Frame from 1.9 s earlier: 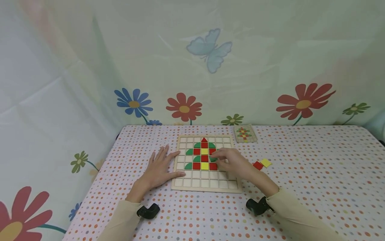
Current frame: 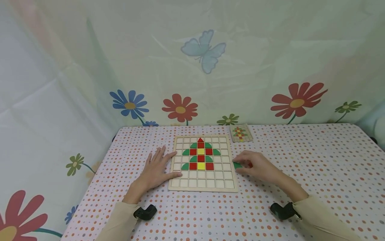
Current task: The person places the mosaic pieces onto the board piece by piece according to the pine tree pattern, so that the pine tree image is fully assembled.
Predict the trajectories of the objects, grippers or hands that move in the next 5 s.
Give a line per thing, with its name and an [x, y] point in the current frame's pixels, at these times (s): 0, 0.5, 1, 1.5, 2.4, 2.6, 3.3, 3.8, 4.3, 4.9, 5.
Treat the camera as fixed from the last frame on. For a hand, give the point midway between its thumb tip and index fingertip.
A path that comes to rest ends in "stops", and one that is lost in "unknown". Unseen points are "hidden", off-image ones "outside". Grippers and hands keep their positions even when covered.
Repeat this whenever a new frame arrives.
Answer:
green quarter-circle tile: [238, 165] [237, 166] [237, 166] [233, 159] [217, 166] stops
right hand: [243, 166] [242, 168] [244, 168] [240, 161] [224, 165] [224, 165] [223, 166] [224, 167] [240, 164] [262, 167] [263, 168]

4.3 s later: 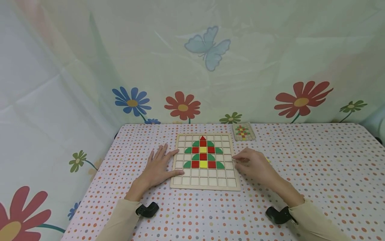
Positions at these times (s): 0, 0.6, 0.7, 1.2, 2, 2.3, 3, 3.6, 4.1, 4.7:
red square tile: [258, 164] [260, 165] [260, 165] [260, 165] [260, 165] [252, 164] [209, 168] [204, 172] stops
right hand: [242, 163] [265, 166] [266, 167] [267, 167] [268, 166] [260, 165] [217, 168] [211, 172] stops

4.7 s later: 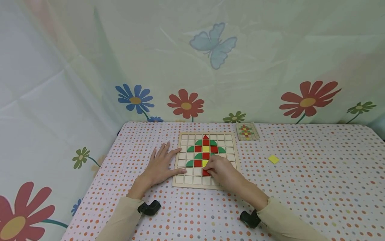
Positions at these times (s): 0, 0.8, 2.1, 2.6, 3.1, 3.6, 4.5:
yellow square tile: [273, 159] [273, 159] [274, 158] [263, 159] [219, 167] [206, 179] [206, 181]
right hand: [214, 172] [263, 160] [280, 159] [268, 160] [225, 167] [213, 178] [212, 180]

